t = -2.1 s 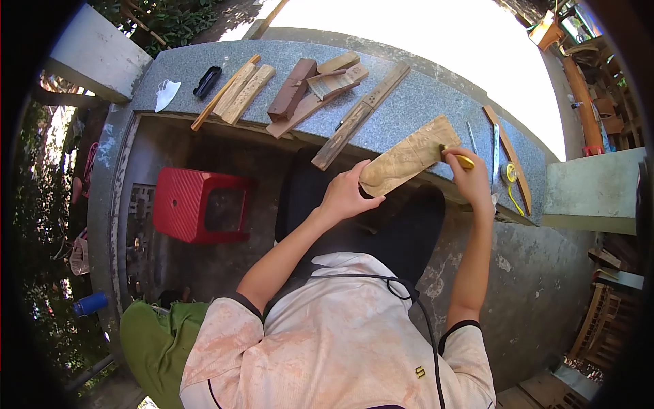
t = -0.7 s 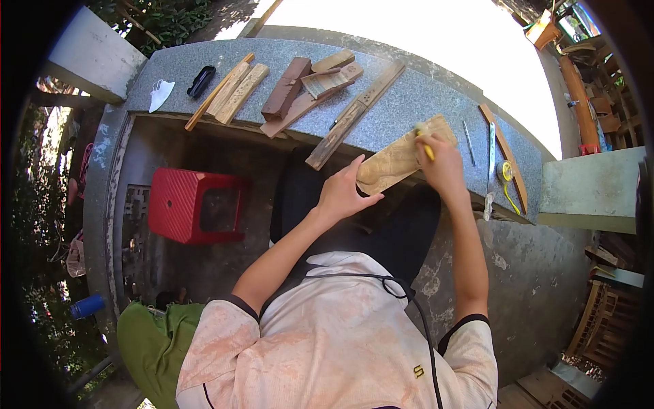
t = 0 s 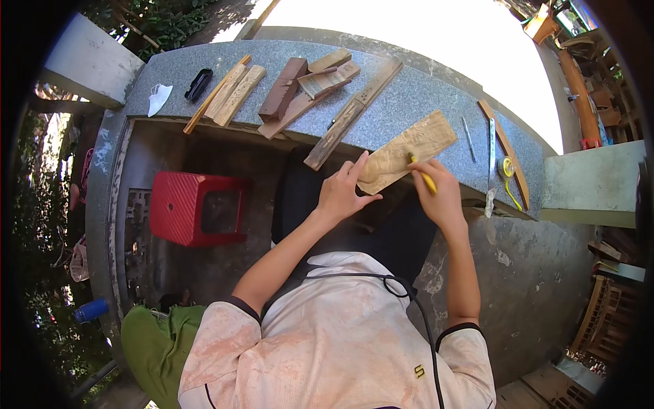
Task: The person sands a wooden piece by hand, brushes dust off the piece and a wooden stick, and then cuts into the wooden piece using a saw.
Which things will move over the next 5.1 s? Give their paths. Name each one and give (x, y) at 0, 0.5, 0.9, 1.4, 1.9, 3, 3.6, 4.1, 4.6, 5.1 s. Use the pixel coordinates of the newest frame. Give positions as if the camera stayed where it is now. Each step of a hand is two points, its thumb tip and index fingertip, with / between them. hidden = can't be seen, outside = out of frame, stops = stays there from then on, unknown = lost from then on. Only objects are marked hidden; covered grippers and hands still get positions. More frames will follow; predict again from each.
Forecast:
wide light wooden board: (407, 152) (404, 138) (385, 142) (382, 146) (374, 152) (373, 156) (379, 147) stops
yellow-handled paintbrush: (421, 172) (411, 174) (422, 162) (364, 187) (394, 142) (383, 131) (424, 131) (390, 167) (410, 148) (384, 178)
left hand: (378, 197)/(366, 151) (370, 179)/(368, 165) (347, 171)/(354, 181) (340, 174)/(351, 187) (333, 177)/(348, 190) stops
right hand: (417, 172)/(413, 167) (410, 183)/(406, 174) (421, 164)/(417, 158) (370, 196)/(364, 185) (395, 152)/(391, 144) (380, 137)/(376, 134) (419, 135)/(418, 131) (389, 180)/(385, 172) (401, 160)/(397, 153) (384, 184)/(376, 178)

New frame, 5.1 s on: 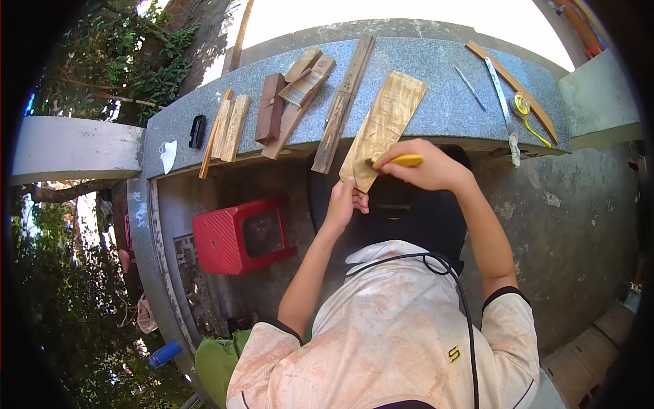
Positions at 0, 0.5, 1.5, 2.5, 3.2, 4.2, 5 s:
wide light wooden board: (382, 130) (381, 130) (382, 133) (381, 135) (385, 129) (386, 128) (392, 116)
yellow-handled paintbrush: (388, 162) (386, 159) (386, 106) (385, 133) (421, 104) (421, 121) (394, 140)
left hand: (349, 174)/(363, 183) (350, 176)/(363, 185) (349, 175)/(362, 184) (349, 175)/(362, 184) (349, 176)/(364, 186) (360, 173)/(367, 175) (362, 176)/(360, 168)
right hand: (389, 167)/(380, 164) (387, 167)/(379, 162) (386, 116)/(378, 114) (387, 135)/(384, 133) (415, 110)/(411, 106) (417, 126)/(412, 120) (397, 136)/(387, 131)

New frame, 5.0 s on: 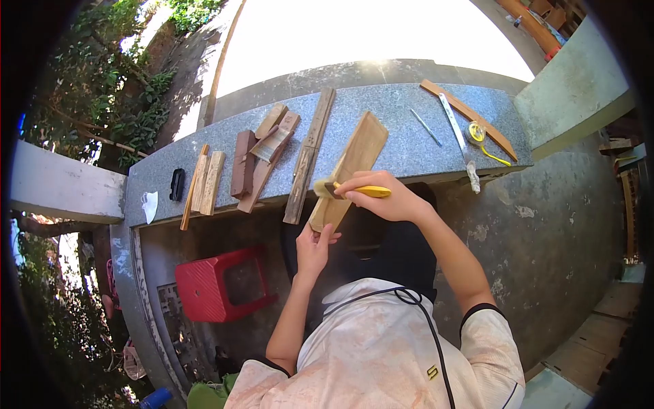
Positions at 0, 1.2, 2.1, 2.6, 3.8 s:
wide light wooden board: (350, 168) (343, 177) (347, 172) (358, 155) (358, 155)
yellow-handled paintbrush: (353, 190) (387, 179) (396, 180) (404, 181) (405, 183)
long dark wooden stick: (309, 154) (309, 154) (309, 154) (309, 154) (358, 160)
left hand: (329, 224)/(328, 217) (333, 228)/(334, 224) (339, 215)/(346, 215) (343, 221)/(335, 212) (340, 221)/(330, 221)
right hand: (355, 186)/(346, 182) (387, 177)/(379, 174) (395, 181)/(389, 172) (406, 183)/(400, 172) (406, 182)/(401, 170)

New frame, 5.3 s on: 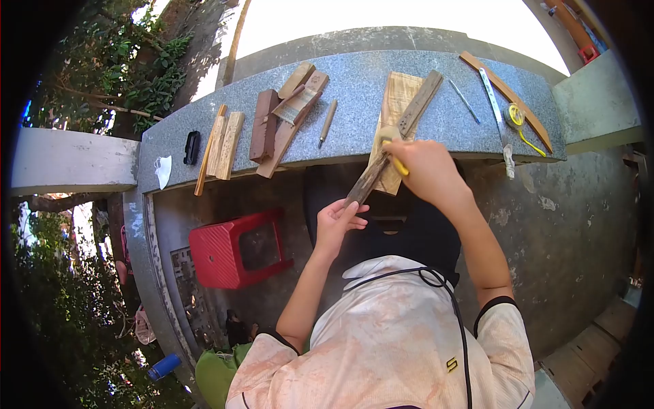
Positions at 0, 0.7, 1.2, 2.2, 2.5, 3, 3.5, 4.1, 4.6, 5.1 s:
yellow-handled paintbrush: (393, 154) (386, 166) (430, 98) (428, 102) (430, 108) (448, 83) (390, 154) (366, 203) (394, 173) (440, 124)
left hand: (354, 202)/(359, 198) (353, 201)/(357, 198) (350, 198)/(356, 198) (349, 197)/(355, 197) (349, 198)/(355, 197) (353, 199)/(359, 200) (353, 199)/(358, 199) (356, 202)/(358, 196) (357, 201)/(349, 185) (357, 201)/(351, 184)
right hand: (392, 172)/(388, 164) (395, 168)/(390, 160) (418, 109)/(416, 102) (425, 106)/(418, 104) (429, 111)/(422, 106) (446, 88)/(442, 81) (396, 152)/(391, 146) (375, 215)/(368, 207) (392, 186)/(385, 172) (432, 125)/(427, 120)

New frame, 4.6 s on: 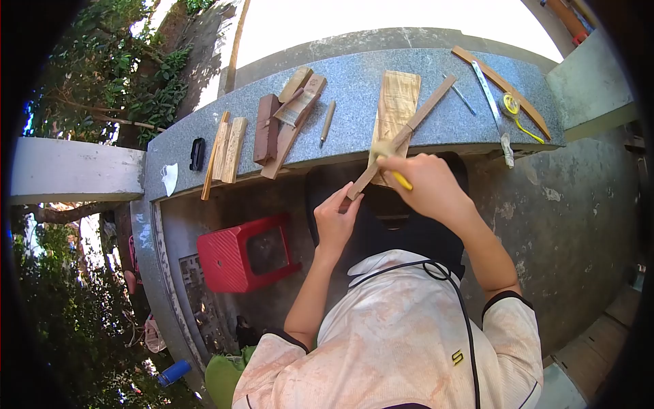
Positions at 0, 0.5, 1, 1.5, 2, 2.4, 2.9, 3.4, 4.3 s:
yellow-handled paintbrush: (392, 166) (434, 116) (429, 131) (452, 104) (434, 137) (420, 150) (386, 193) (380, 198) (432, 124)
left hand: (359, 196)/(351, 181) (360, 197)/(352, 180) (357, 195)/(351, 179) (359, 198)/(351, 180) (377, 200)/(363, 180) (377, 197)/(352, 169) (378, 201)/(339, 163) stops
right hand: (391, 178)/(383, 165) (426, 117)/(422, 114) (433, 127)/(424, 121) (450, 108)/(446, 102) (436, 145)/(433, 136) (415, 161)/(412, 149) (395, 201)/(385, 191) (388, 213)/(373, 198) (438, 126)/(431, 119)

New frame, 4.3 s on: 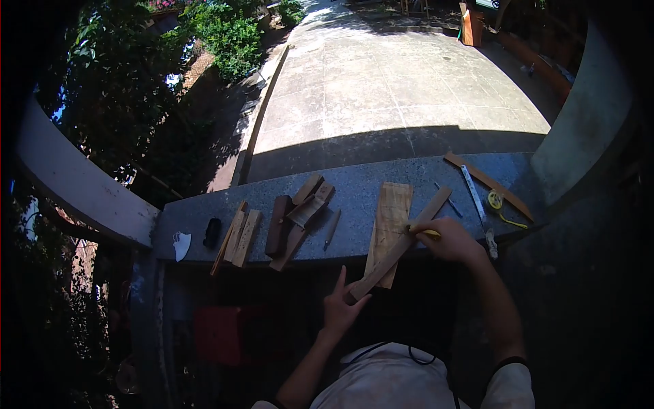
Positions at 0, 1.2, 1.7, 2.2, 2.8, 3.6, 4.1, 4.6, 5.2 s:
yellow-handled paintbrush: (421, 231) (429, 218) (430, 213) (368, 289) (367, 291) (427, 213) (439, 204) (374, 286) (381, 276)
long dark wooden stick: (401, 244) (400, 247) (387, 247) stops
left hand: (370, 297)/(342, 264) (369, 294)/(359, 278) (356, 287)/(347, 272) (354, 285)/(342, 267) (357, 287)/(326, 259) (356, 287)/(348, 271) (357, 289)/(350, 273) (359, 287)/(334, 258) (362, 292)/(333, 261)
right hand: (425, 233)/(421, 226) (434, 222)/(429, 216) (422, 228)/(417, 221) (374, 299)/(364, 291) (372, 298)/(366, 292) (424, 219)/(419, 214) (436, 213)/(432, 209) (378, 294)/(374, 291) (382, 286)/(376, 280)

